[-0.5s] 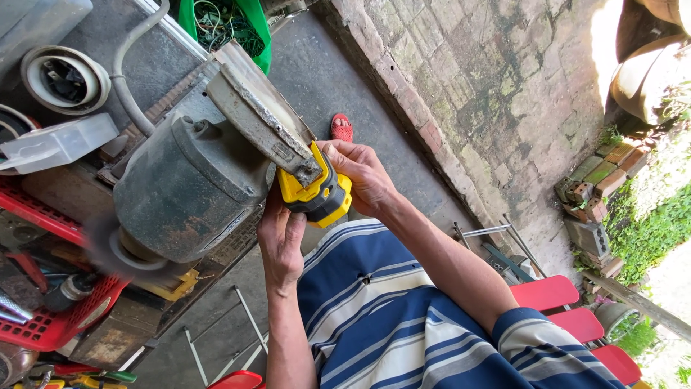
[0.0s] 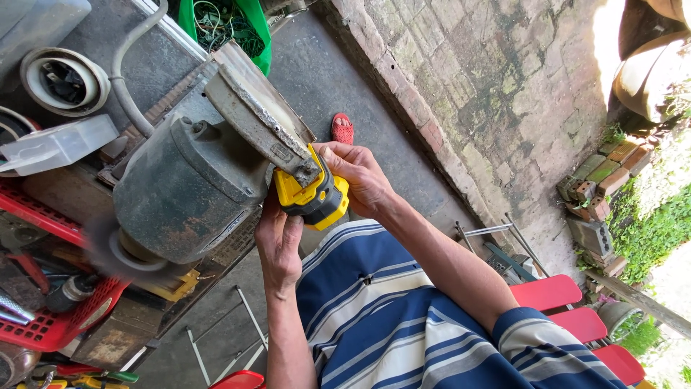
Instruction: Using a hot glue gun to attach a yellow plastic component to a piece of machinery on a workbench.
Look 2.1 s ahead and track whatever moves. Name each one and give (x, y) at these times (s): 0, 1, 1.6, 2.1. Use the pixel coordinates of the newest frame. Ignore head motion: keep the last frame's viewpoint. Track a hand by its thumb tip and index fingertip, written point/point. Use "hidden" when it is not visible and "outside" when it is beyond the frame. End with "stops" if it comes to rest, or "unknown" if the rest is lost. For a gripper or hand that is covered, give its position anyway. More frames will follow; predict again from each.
yellow and black plastic battery casing: (312, 192) (306, 199) (330, 194) (334, 186)
left hand: (299, 218)/(288, 174) (295, 226)/(288, 186) (312, 218)/(302, 174) (301, 205)/(311, 183)
right hand: (323, 151)/(304, 148) (315, 158)/(300, 153) (341, 157)/(325, 147) (341, 218)/(364, 173)

